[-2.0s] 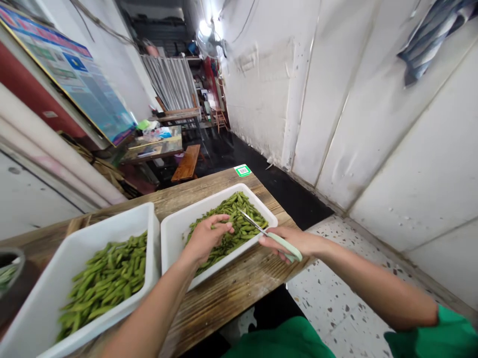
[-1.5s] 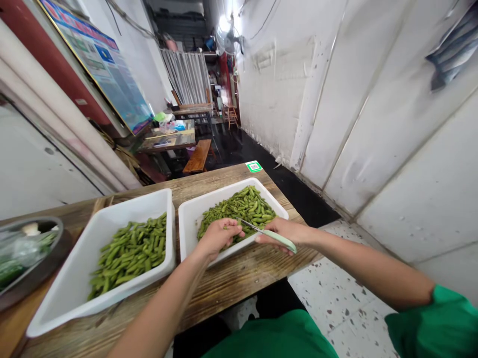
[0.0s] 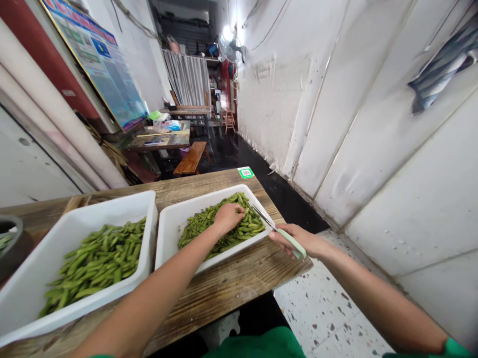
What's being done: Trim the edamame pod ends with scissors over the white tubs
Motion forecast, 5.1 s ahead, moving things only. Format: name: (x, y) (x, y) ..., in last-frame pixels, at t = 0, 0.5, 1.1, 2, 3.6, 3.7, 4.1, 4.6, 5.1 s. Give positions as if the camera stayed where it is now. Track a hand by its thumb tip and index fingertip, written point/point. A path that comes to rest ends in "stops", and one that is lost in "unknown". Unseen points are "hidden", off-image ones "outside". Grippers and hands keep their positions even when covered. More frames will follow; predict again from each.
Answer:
scissors with pale green handles: (277, 230) (270, 234) (266, 239) (258, 237) (272, 229) (275, 231) (272, 233) (264, 232) (256, 232)
left hand: (243, 217)/(244, 216) (245, 224)/(246, 224) (233, 221)/(230, 223) (232, 215)/(229, 221) (242, 230)/(241, 230) (251, 231)/(249, 231) (242, 221)/(240, 220) (238, 218)/(234, 228) (235, 215)/(230, 227)
right hand: (269, 237)/(277, 242) (260, 246)/(273, 248) (256, 239)/(260, 251) (248, 237)/(250, 249) (264, 235)/(268, 240) (266, 238)/(271, 242) (264, 247)/(269, 244) (256, 246)/(264, 242) (246, 238)/(261, 247)

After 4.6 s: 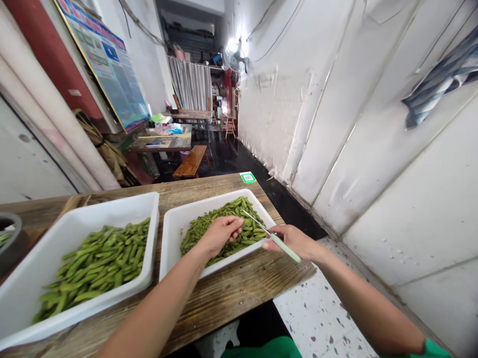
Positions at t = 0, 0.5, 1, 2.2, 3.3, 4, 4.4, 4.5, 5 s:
scissors with pale green handles: (271, 236) (264, 235) (263, 234) (278, 228) (270, 239) (270, 236) stops
left hand: (246, 221)/(241, 231) (243, 218)/(237, 230) (242, 219)/(238, 222) (248, 237)/(252, 237) (247, 224)/(247, 227) (246, 225)/(241, 232) (237, 215)/(232, 216) (237, 216)/(234, 217) (242, 224)/(241, 219)
right hand: (265, 249)/(271, 245) (256, 241)/(269, 250) (255, 242)/(270, 248) (272, 239)/(274, 239) (264, 251)/(269, 247) (264, 250)/(272, 249) (260, 243)/(273, 249) (257, 241)/(269, 250) (258, 245)/(271, 247)

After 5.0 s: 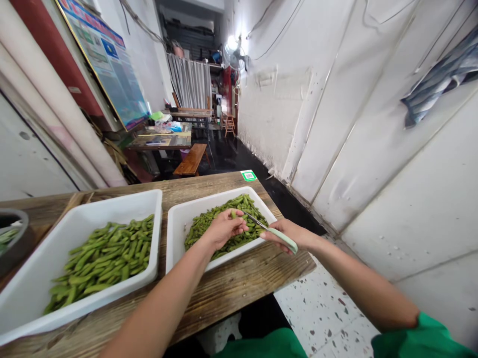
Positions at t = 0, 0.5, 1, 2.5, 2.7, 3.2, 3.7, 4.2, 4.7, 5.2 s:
scissors with pale green handles: (270, 230) (280, 227) (286, 230) (282, 285) (280, 274) (258, 251) (264, 223) (262, 222) (260, 224) (261, 227)
left hand: (245, 220)/(244, 216) (258, 228)/(260, 222) (253, 215)/(254, 218) unknown
right hand: (261, 239)/(273, 242) (274, 236)/(279, 238) (281, 241)/(284, 242) (274, 297)/(276, 289) (274, 287)/(277, 282) (252, 258)/(255, 258) (261, 222)/(256, 225) (257, 220)/(254, 226) (254, 223)/(252, 228) (256, 227)/(255, 231)

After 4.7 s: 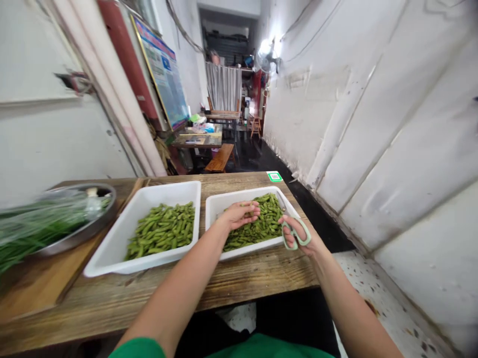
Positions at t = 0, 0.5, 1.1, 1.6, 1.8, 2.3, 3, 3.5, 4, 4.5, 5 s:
scissors with pale green handles: (288, 219) (290, 222) (289, 222) (279, 226) (282, 218) (264, 215) (282, 213) (276, 217) (286, 220) (302, 211) (304, 212)
left hand: (255, 207)/(256, 204) (188, 209)/(189, 204) (179, 221)/(182, 218) (214, 211)/(216, 206) (250, 209)/(250, 209) (256, 210)/(254, 211) (257, 209)/(253, 210) (254, 213)/(254, 210) (259, 214)/(259, 214) (272, 211)/(273, 210) (277, 211)/(276, 212)
right hand: (284, 217)/(280, 222) (285, 221)/(283, 225) (285, 221)/(284, 226) (278, 225)/(276, 232) (275, 226)/(275, 226) (262, 227)/(263, 213) (280, 222)/(280, 218) (274, 230)/(276, 220) (283, 228)/(289, 230) (300, 221)/(298, 220) (301, 223)/(299, 217)

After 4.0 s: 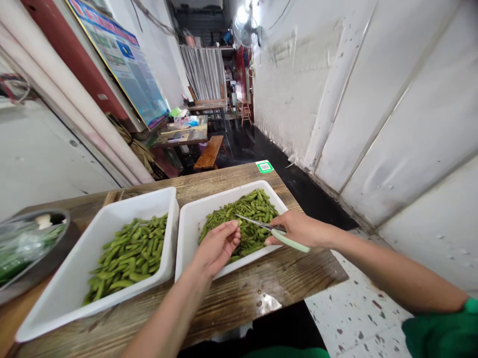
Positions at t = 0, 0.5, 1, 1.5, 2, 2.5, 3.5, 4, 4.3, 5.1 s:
scissors with pale green handles: (271, 230) (291, 214) (294, 215) (281, 226) (282, 233) (279, 227) (287, 222) (290, 220) (291, 218) (267, 229)
left hand: (239, 226)/(238, 225) (258, 215)/(259, 214) (263, 216)/(262, 217) (255, 223)/(255, 229) (254, 231)/(252, 235) (237, 214)/(235, 213) (183, 226)/(179, 221) (261, 216)/(261, 220) (267, 215)/(267, 218) (241, 226)/(243, 227)
right hand: (267, 243)/(277, 241) (289, 228)/(289, 224) (290, 231)/(290, 220) (279, 247)/(280, 227) (280, 251)/(288, 242) (275, 248)/(279, 230) (282, 238)/(287, 231) (285, 229)/(287, 224) (285, 227)/(287, 222) (263, 247)/(264, 232)

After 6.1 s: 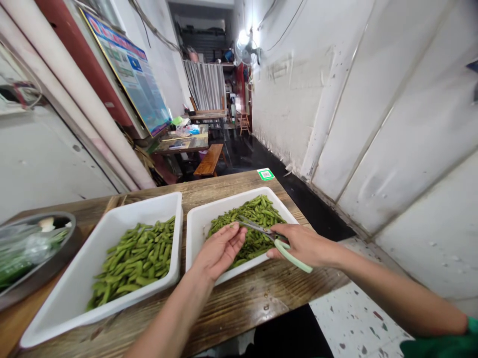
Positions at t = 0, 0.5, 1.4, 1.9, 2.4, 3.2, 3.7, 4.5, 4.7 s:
scissors with pale green handles: (273, 238) (274, 242) (307, 221) (314, 227) (292, 239) (289, 241) (288, 242) (293, 236) (308, 226)
small handful of edamame pods: hidden hidden hidden (268, 207) (255, 226) (244, 242) (247, 243) (250, 241) (253, 229)
left hand: (238, 228)/(236, 225) (242, 231)/(240, 227) (256, 215)/(254, 215) (269, 214)/(269, 212) (275, 227)/(263, 228) (253, 227)/(256, 224) (256, 229)/(250, 231) (261, 229)/(259, 223) (263, 224)/(263, 225)
right hand: (271, 255)/(272, 240) (271, 259)/(272, 248) (301, 228)/(298, 234) (309, 236)/(306, 238) (290, 254)/(293, 251) (286, 258)/(287, 253) (282, 257)/(285, 256) (287, 250)/(297, 254) (300, 237)/(308, 241)

